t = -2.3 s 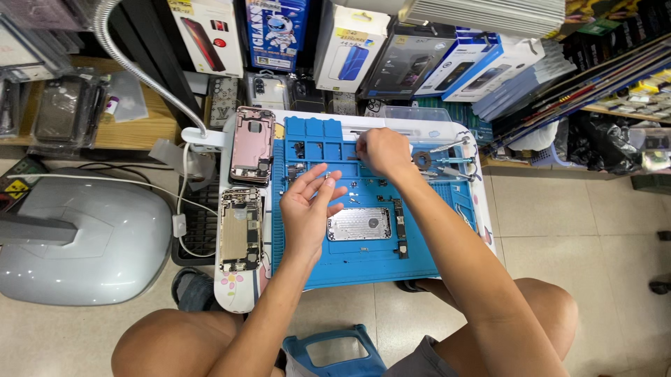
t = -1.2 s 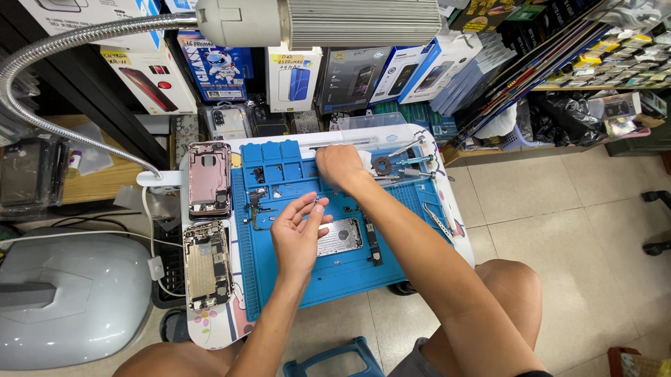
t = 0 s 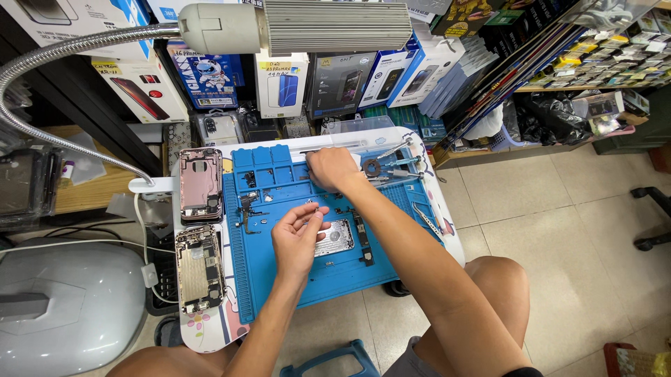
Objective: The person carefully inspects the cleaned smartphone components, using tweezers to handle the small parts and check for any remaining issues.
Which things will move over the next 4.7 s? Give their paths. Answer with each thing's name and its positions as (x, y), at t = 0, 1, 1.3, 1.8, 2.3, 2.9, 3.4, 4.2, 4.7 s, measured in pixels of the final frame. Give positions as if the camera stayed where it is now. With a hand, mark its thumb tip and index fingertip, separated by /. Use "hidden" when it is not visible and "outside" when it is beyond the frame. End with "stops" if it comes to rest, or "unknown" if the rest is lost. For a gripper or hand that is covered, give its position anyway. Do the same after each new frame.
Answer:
tiny dark phone component with flex connector: (318, 208) (313, 205) hidden hidden hidden (341, 220) (349, 226) (352, 235) (354, 236)
small thin metal blade: hidden hidden hidden (365, 237) (374, 214) (361, 220) (354, 229) (356, 237) (358, 238)
left hand: (322, 215)/(319, 205) (316, 211)/(313, 202) (328, 215)/(323, 203) (334, 227)/(333, 214) (340, 224)/(344, 219) (342, 227)/(343, 213) (350, 232)/(352, 221) (353, 242)/(354, 231) (353, 241)/(355, 228)
right hand: (313, 172)/(317, 165) (304, 169)/(307, 172) (313, 178)/(325, 178) (363, 237)/(367, 239) (372, 221)/(378, 219) (364, 225)/(365, 204) (358, 230)/(355, 225) (361, 238)/(357, 240) (363, 237)/(357, 241)

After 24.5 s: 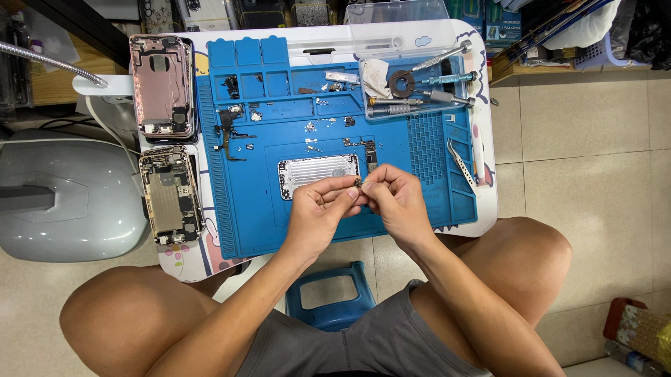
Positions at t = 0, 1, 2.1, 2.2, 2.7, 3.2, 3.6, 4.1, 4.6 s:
tiny dark phone component with flex connector: (358, 182) (358, 183) (347, 168) (348, 176) (363, 187) stops
small thin metal blade: (362, 186) (362, 187) (376, 187) (381, 182) (373, 196) (365, 190) (364, 190) (367, 195) (367, 196)
left hand: (357, 191)/(358, 179) (358, 191)/(358, 178) (346, 176)/(350, 163) (346, 182)/(350, 161) (363, 195)/(367, 171) (361, 196)/(366, 181) stops
right hand: (364, 184)/(362, 190) (364, 185)/(362, 190) (380, 187)/(381, 190) (387, 183)/(386, 183) (375, 196)/(373, 199) (368, 190)/(361, 194) stops

